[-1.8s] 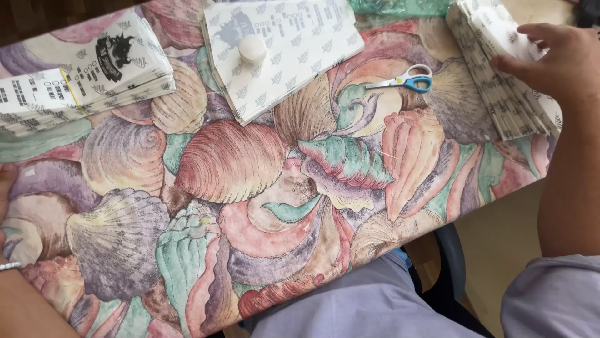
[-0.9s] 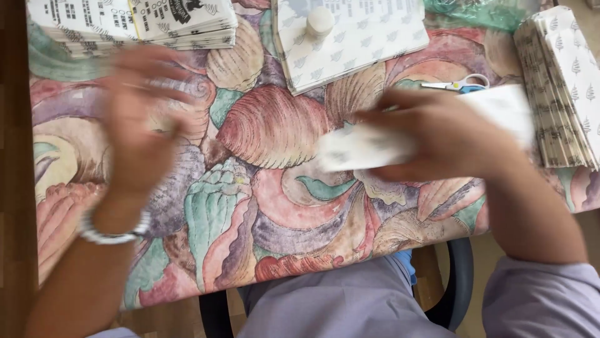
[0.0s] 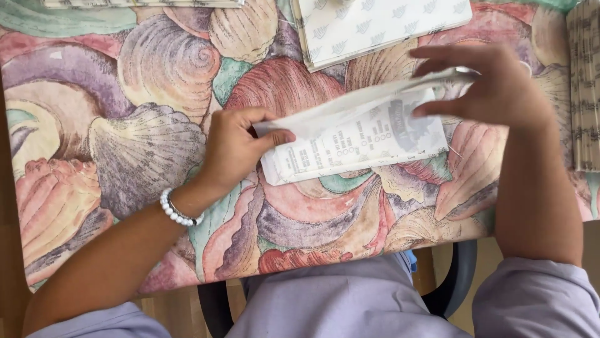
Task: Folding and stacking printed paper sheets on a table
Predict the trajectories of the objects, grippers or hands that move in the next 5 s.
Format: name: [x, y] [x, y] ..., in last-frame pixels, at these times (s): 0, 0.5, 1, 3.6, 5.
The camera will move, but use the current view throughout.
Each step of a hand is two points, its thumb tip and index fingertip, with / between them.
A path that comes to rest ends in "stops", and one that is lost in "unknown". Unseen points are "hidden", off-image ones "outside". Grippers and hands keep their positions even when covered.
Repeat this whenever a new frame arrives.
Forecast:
bunch of folded fern-print paper sheets: [361, 130] [379, 113] [428, 128] [365, 152] hidden
left hand: [296, 136]/[289, 131] [283, 142]/[287, 119] [296, 197]/[295, 151] [301, 186]/[303, 164] [309, 130]/[318, 123]
right hand: [414, 111]/[411, 58] [462, 64]/[468, 46] [510, 45]/[509, 29] unknown

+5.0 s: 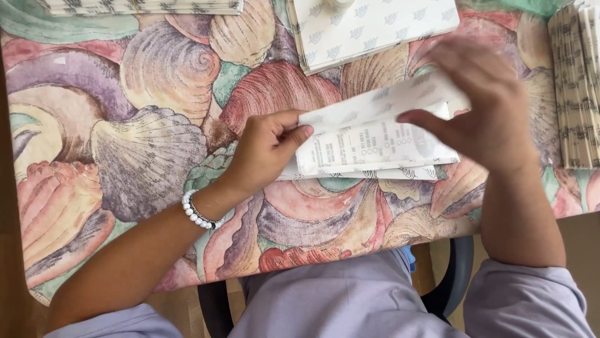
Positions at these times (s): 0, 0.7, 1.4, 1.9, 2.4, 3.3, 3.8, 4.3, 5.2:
bunch of folded fern-print paper sheets: [375, 130] [457, 79] [436, 113] [410, 113] [401, 103] [374, 122] [358, 144] [387, 143] [387, 151]
bunch of folded fern-print paper sheets: hidden hidden hidden hidden hidden hidden hidden outside [532, 62]
left hand: [312, 131]/[321, 125] [306, 119]/[303, 88] [296, 135]/[309, 129] [300, 127]/[288, 90] [301, 119]/[306, 101] [326, 200]/[320, 117] [320, 179]/[318, 126] [314, 180]/[305, 158] [360, 153]/[345, 77]
right hand: [401, 111]/[423, 56] [566, 68]/[553, 56] [525, 64]/[531, 62] [487, 73]/[494, 58] [498, 59]/[499, 41] [452, 142]/[409, 81] [359, 186]/[321, 108] [424, 142]/[429, 76] [581, 107]/[592, 102]

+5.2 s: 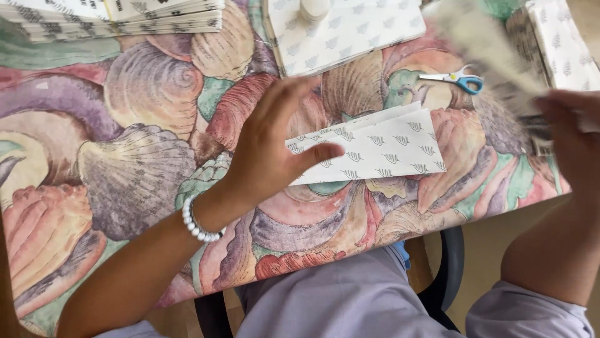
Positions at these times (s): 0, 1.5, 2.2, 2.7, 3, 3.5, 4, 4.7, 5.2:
bunch of folded fern-print paper sheets: [492, 61] [433, 141] [421, 119] [435, 124] [376, 147] [386, 157] [397, 154] hidden hidden
bunch of folded fern-print paper sheets: hidden hidden hidden hidden hidden [573, 75] [499, 71] [399, 152] [411, 132]
left hand: [340, 154]/[320, 85] [310, 140]/[313, 135] [322, 133]/[321, 122] [302, 149]/[315, 150] [257, 117]/[278, 132] [318, 167]/[330, 166] [343, 159]/[342, 110] [328, 156]/[332, 141] [326, 145]/[320, 128]
right hand: [541, 99]/[550, 94] [509, 101]/[512, 94] [499, 99]/[507, 66] unknown

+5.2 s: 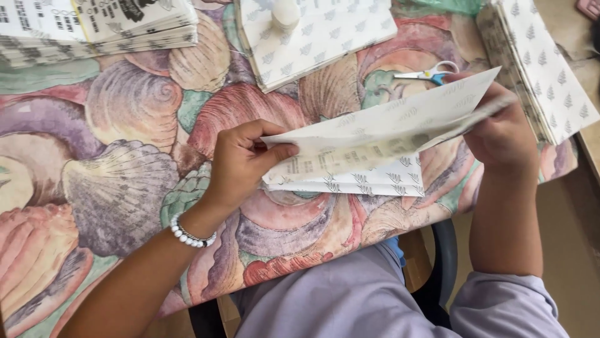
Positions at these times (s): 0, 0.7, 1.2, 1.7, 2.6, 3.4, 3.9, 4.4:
bunch of folded fern-print paper sheets: [380, 131] [374, 137] [390, 147] [424, 118] [416, 123] [368, 161] [366, 167] [375, 171]
bunch of folded fern-print paper sheets: hidden hidden hidden hidden hidden hidden [542, 57] [476, 97]
left hand: [298, 150]/[291, 134] [296, 144]/[283, 134] [303, 157]/[297, 148] [278, 164]/[301, 157] [278, 152]/[292, 154] [275, 129]/[289, 112] [307, 169]/[318, 163] [388, 117]/[371, 40]
right hand: [487, 124]/[450, 76] [477, 171]/[451, 100] [466, 123]/[481, 106] unknown

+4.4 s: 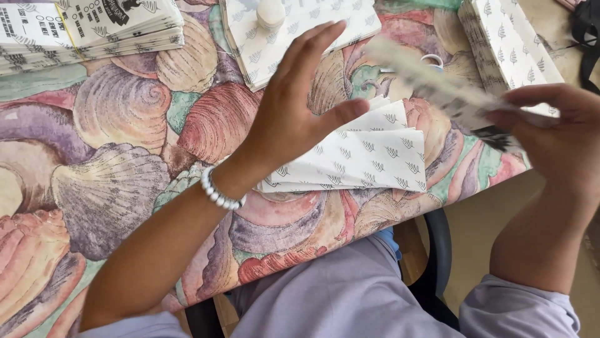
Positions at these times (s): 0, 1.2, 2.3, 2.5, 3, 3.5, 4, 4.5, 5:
bunch of folded fern-print paper sheets: [455, 89] [387, 156] [433, 149] [440, 158] [397, 144] [402, 147] [371, 181] [365, 179] [362, 183]
folded fern-print paper sheet: hidden [403, 78] [403, 78] [403, 78] [403, 78] [403, 78] [403, 78] [439, 81] [452, 116]
left hand: [365, 107]/[346, 34] [316, 143]/[307, 132] [292, 146]/[297, 146] [296, 173]/[306, 148] [309, 138]/[303, 130] [278, 147]/[304, 159] [350, 219]/[344, 141] [336, 199]/[326, 146] [327, 168]/[310, 143]
right hand: [490, 109]/[508, 95] [459, 129]/[471, 116] [516, 130]/[525, 113] [516, 126]/[518, 112] [471, 117]/[480, 98] [475, 129]/[478, 118] [456, 112]/[469, 76] [436, 113]/[444, 96] [473, 167]/[472, 126]

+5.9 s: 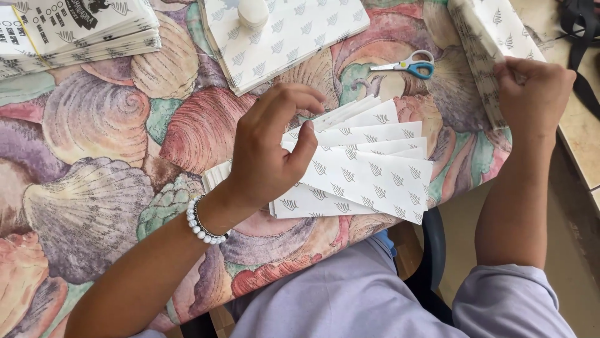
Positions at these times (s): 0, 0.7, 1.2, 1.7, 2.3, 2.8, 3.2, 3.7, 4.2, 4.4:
bunch of folded fern-print paper sheets: [502, 38] [444, 61] [438, 113] [406, 144] [452, 153] [482, 142] [444, 152] [399, 160] [410, 173] [356, 177]
left hand: [307, 121]/[318, 113] [352, 110]/[329, 44] [384, 89]/[381, 98] [348, 94]/[334, 95] [306, 143]/[305, 137] [281, 163]/[313, 168] [277, 170]/[303, 173] [305, 154]/[305, 146] [268, 148]/[289, 164] [267, 122]/[292, 129]
right hand: [500, 59]/[506, 55] [496, 71]/[496, 85] [503, 78]/[506, 76] [498, 146]/[507, 79] [535, 164]/[545, 136] [527, 156]/[536, 126] [514, 149]/[518, 120] [472, 151]/[476, 135] [510, 146]/[466, 158] [438, 188]/[409, 165]

